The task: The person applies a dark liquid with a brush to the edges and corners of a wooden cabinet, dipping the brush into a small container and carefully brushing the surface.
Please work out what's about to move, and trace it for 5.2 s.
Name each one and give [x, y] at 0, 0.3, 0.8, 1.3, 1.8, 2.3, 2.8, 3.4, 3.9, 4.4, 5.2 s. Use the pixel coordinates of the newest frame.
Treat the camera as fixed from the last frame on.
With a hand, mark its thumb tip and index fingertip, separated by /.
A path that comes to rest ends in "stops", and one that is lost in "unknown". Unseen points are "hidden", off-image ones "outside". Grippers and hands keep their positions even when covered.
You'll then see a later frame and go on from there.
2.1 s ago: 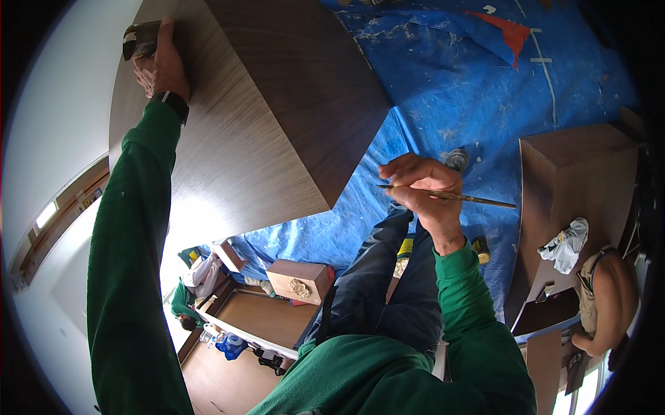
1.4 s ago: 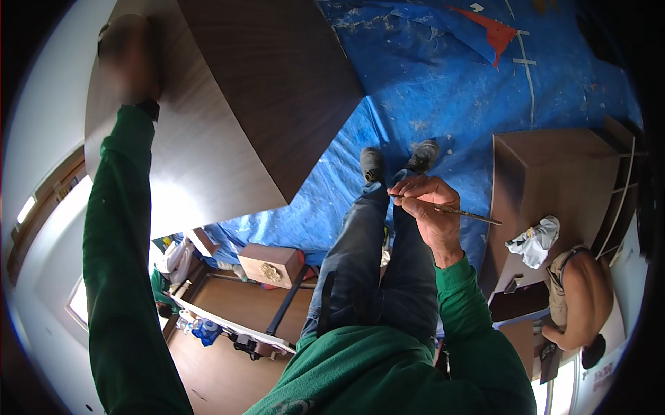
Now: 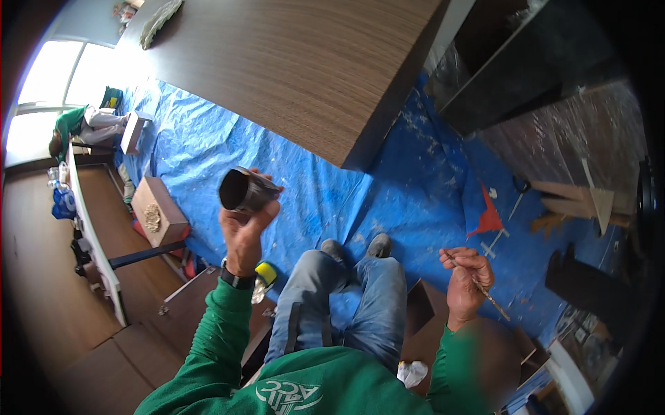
thin paintbrush: [481, 289] [446, 210] [414, 208] [406, 195] [408, 188] stops
small metal can: [246, 192] [328, 186] [351, 178] [359, 181] [365, 185] [364, 185] [364, 185] [364, 185] [363, 185] [363, 184] hidden
left hand: [276, 208]/[255, 170] [346, 208]/[334, 165] [363, 201]/[351, 153] [371, 202]/[356, 155] [376, 205]/[374, 173] stops
right hand: [454, 269]/[460, 261] [428, 196]/[428, 187] [389, 186]/[392, 186] [375, 166]/[377, 169] [368, 154]/[374, 157] stops

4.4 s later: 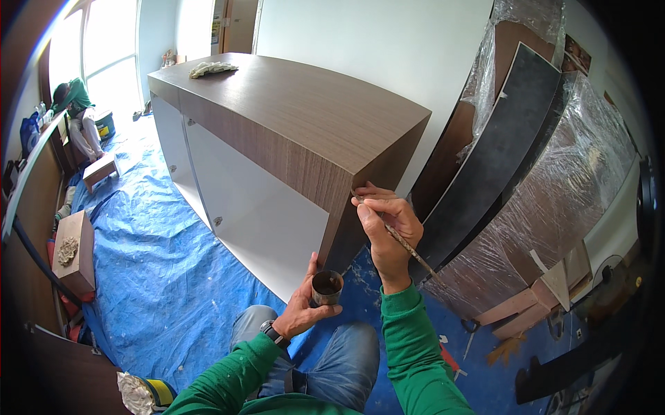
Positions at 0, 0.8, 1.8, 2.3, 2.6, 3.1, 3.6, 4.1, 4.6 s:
thin paintbrush: [397, 237] [397, 238] [394, 242] [392, 245] [393, 243] [391, 247] [399, 278] [399, 322] [392, 330]
small metal can: [326, 287] hidden [326, 288] [327, 288] [327, 288] [327, 288] [323, 287] [315, 297] [322, 306]
right hand: [362, 207]/[368, 204] [362, 208]/[368, 206] [359, 214]/[364, 210] [359, 217]/[362, 215] [358, 215]/[363, 213] [356, 219]/[360, 217] [365, 254]/[371, 252] [370, 316]/[373, 316] [346, 322]/[352, 320]

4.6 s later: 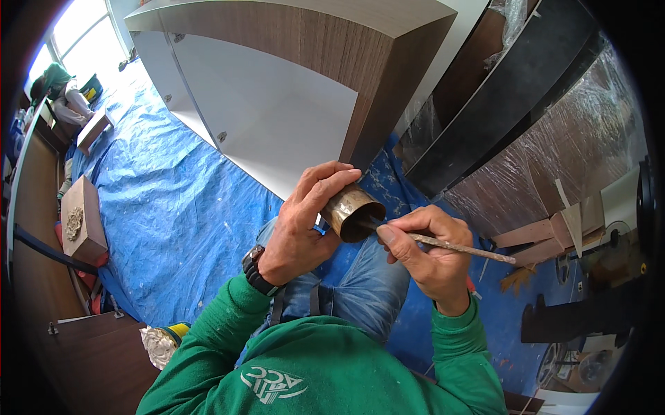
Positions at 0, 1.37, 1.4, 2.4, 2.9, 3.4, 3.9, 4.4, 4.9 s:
thin paintbrush: [441, 244] [458, 159] [459, 158] [440, 146] [435, 143] [434, 144] stops
small metal can: [352, 213] outside outside outside stops
left hand: [351, 225]/[361, 173] outside outside outside stops
right hand: [385, 233]/[391, 230] [452, 146]/[424, 137] [455, 145]/[421, 133] [401, 114]/[409, 111] [398, 109]/[405, 108] [390, 110]/[399, 106] [393, 110]/[402, 107] [391, 109]/[399, 106] [388, 114]/[396, 111]

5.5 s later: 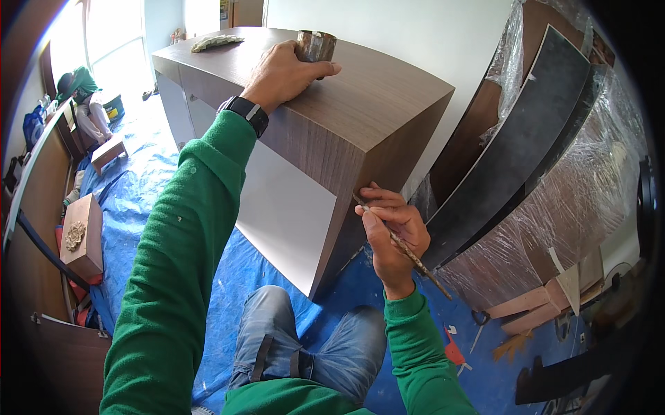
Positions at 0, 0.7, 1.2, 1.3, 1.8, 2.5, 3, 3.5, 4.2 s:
right hand: [370, 213]/[375, 214] [369, 214]/[372, 215] [369, 219]/[371, 220] [368, 218]/[372, 216] [367, 215]/[370, 218] [363, 220]/[367, 219] [363, 222]/[368, 219] [366, 220]/[368, 222] [362, 226]/[367, 224]

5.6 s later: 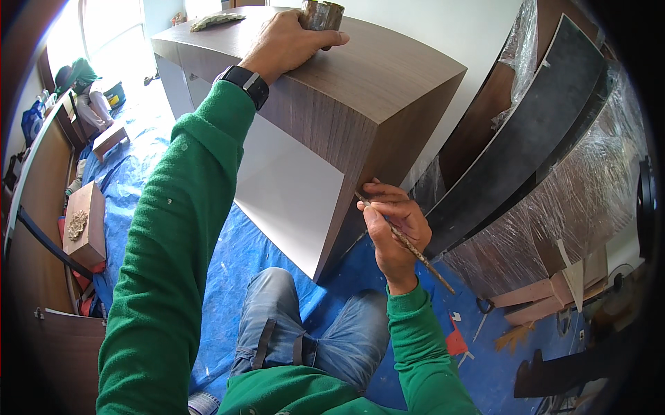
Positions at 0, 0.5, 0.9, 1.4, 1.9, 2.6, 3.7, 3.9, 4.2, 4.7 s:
thin paintbrush: [404, 242] [405, 244] [405, 238] [401, 245] [397, 251] [398, 250] [394, 253] stops
right hand: [367, 210]/[372, 208] [372, 215]/[375, 215] [369, 207]/[376, 204] [369, 215]/[371, 214] [361, 223]/[367, 221] [362, 221]/[368, 218] [360, 226]/[365, 224] stops

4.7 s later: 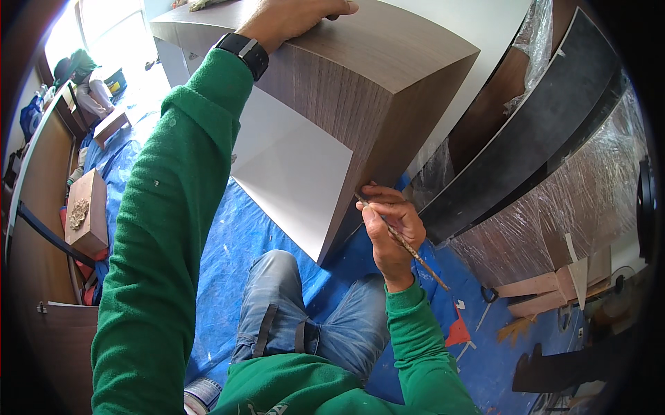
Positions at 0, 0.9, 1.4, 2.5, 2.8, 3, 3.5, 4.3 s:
thin paintbrush: [401, 240] [400, 242] [399, 244] [398, 242] [395, 268] [376, 301] [378, 331] [405, 187]
small metal can: hidden hidden hidden hidden outside outside outside [225, 275]
left hand: [352, 2]/[320, 7] [352, 3]/[320, 7] [352, 3]/[320, 8] [353, 4]/[322, 12] [350, 5]/[317, 7] [354, 5]/[323, 6] [267, 2]/outside [243, 285]/[233, 277]
right hand: [367, 209]/[372, 208] [367, 212]/[370, 210] [362, 217]/[368, 213] [363, 215]/[369, 213] [358, 243]/[365, 241] [347, 279]/[350, 276] [356, 309]/[355, 303] [389, 158]/[434, 123]

